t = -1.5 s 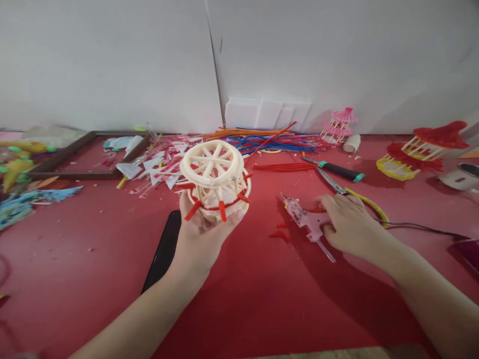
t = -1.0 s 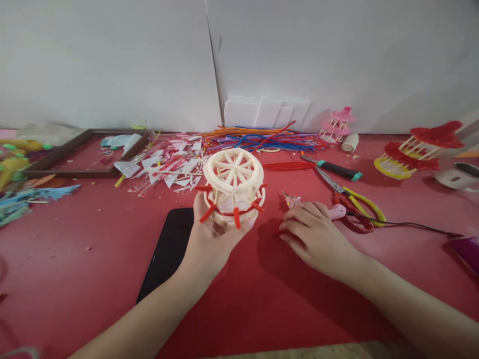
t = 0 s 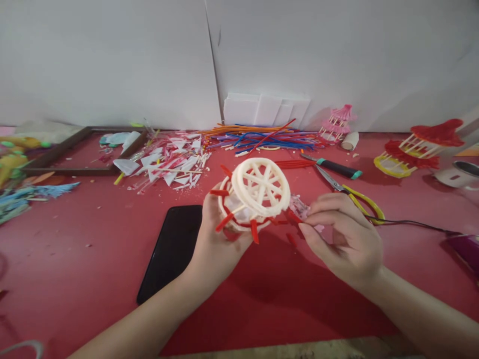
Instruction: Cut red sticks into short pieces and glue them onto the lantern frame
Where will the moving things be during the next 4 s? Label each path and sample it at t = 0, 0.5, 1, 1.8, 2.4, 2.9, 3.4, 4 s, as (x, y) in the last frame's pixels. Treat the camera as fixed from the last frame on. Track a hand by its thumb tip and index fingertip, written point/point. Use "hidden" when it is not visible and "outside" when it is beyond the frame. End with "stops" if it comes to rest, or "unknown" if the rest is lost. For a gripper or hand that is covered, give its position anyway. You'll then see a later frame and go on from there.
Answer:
cream lantern frame: (257, 193) (267, 200) stops
short red stick piece: (294, 217) (285, 229) (282, 230) (282, 229) (283, 227) (283, 227) (282, 227) (286, 234)
left hand: (265, 228)/(236, 193) (271, 234)/(241, 190) (272, 234)/(241, 191) (269, 233)/(243, 198) (274, 240)/(247, 199) stops
right hand: (304, 225)/(306, 228) (294, 232)/(294, 239) (290, 233)/(291, 241) (287, 237)/(289, 235) (290, 237)/(285, 229) (288, 240)/(283, 231) (288, 240)/(282, 232) (289, 243)/(289, 221)

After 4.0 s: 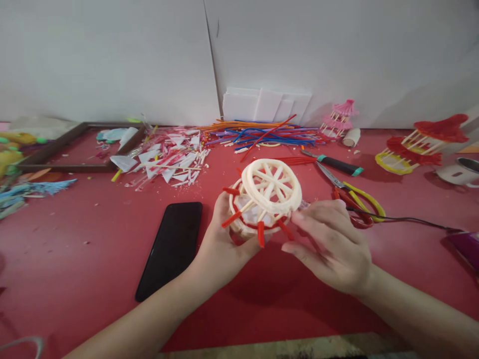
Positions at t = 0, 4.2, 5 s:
cream lantern frame: (267, 193) (238, 180) (252, 185)
pink glue gun: (338, 203) hidden (306, 189)
short red stick piece: (286, 231) (246, 224) (255, 228)
left hand: (273, 238)/(248, 196) (257, 218)/(226, 186) (262, 225)/(236, 190)

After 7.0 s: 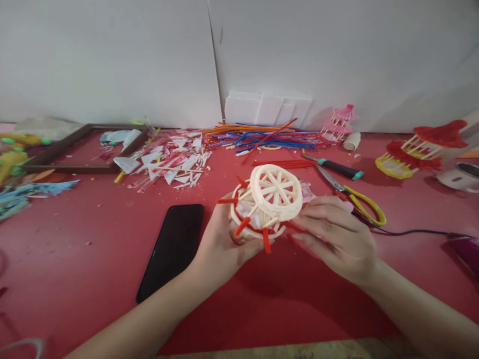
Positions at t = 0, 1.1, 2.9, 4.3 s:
cream lantern frame: (270, 199) (274, 202) (243, 188) (253, 192)
pink glue gun: (308, 194) (308, 194) hidden (336, 219)
short red stick piece: (266, 240) (270, 246) (229, 224) (236, 225)
short red stick piece: (293, 227) (293, 235) (262, 220) (268, 224)
left hand: (279, 243)/(252, 200) (275, 244)/(254, 198) (252, 221)/(233, 182) (254, 223)/(236, 186)
right hand: (298, 231)/(291, 223) (294, 239)/(291, 234) unknown

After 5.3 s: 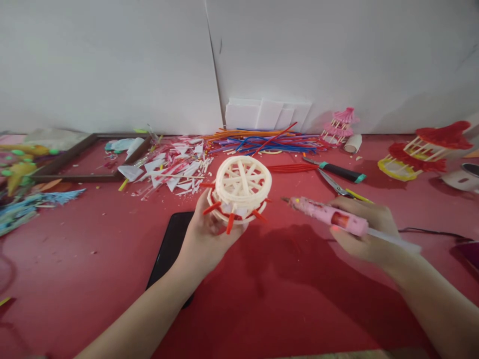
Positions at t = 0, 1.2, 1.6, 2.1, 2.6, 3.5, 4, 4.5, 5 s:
cream lantern frame: (241, 189) (270, 206) stops
pink glue gun: (329, 215) (307, 205) stops
short red stick piece: (231, 223) (252, 239) stops
short red stick piece: (260, 217) (282, 239) (284, 242) stops
left hand: (250, 220)/(226, 189) (264, 240)/(250, 203) (263, 240)/(250, 202) (263, 240)/(250, 203) (265, 241)/(253, 205) (268, 245)/(253, 210) stops
right hand: (334, 220)/(329, 217) (308, 224)/(303, 229) (302, 223)/(298, 225) (302, 225)/(295, 227) (300, 226)/(295, 228) (313, 229)/(298, 224) (315, 230)/(297, 226) (314, 232)/(294, 232) (312, 236)/(298, 226)

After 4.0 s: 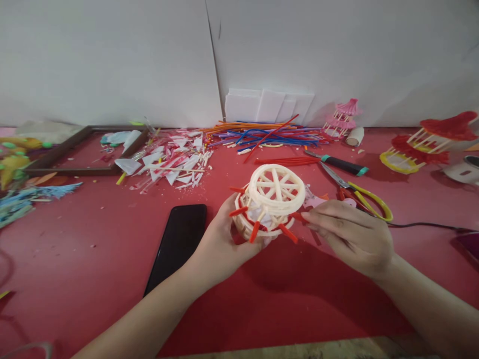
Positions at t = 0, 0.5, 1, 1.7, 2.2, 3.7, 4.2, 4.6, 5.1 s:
cream lantern frame: (272, 199) (273, 200) (272, 200) (265, 209) (261, 211) stops
pink glue gun: (314, 200) (314, 200) (314, 200) (314, 200) (321, 197) (349, 176) (337, 178) (350, 172) (357, 178)
short red stick piece: (254, 232) (255, 232) (253, 233) (250, 236) (246, 238) stops
short red stick piece: (289, 234) (289, 234) (287, 235) (280, 238) (275, 237) stops
short red stick piece: (299, 216) (297, 218) (299, 218) (293, 222) stops
left hand: (271, 237)/(256, 202) (271, 238)/(255, 199) (272, 238)/(254, 199) (267, 260)/(225, 181) (215, 184)/(223, 186) unknown
right hand: (318, 222)/(300, 217) (317, 224)/(298, 223) (314, 228)/(301, 217) (334, 212)/(318, 192) (342, 205)/(322, 194) (355, 190)/(344, 181) (346, 194)/(336, 184) (361, 185)/(345, 176) (378, 182)/(351, 178)

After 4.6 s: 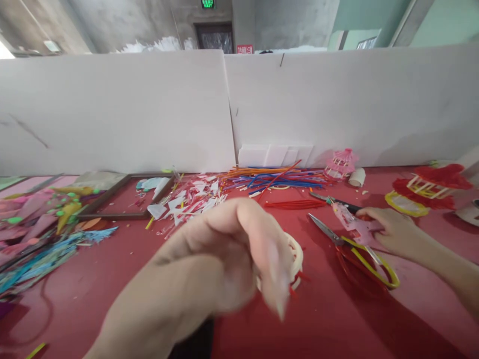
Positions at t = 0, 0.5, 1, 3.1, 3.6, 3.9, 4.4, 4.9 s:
pink glue gun: (358, 224) (367, 229) (363, 227) stops
yellow-handled scissors: (356, 249) (356, 249) (347, 245) (353, 198) stops
left hand: (274, 282)/(272, 282) (239, 238)/(258, 223) (230, 223)/(251, 229) (240, 223)/(252, 232) (241, 224)/(251, 232) (242, 225)/(251, 232) (252, 264)/(260, 230) (250, 287)/(257, 233)
right hand: (376, 229)/(358, 218) (394, 225)/(365, 219) (360, 267)/(360, 264) (349, 204)/(350, 199) (313, 176)/(313, 171) (300, 175)/(301, 170) (304, 214)/(297, 212) (322, 278)/(311, 268)

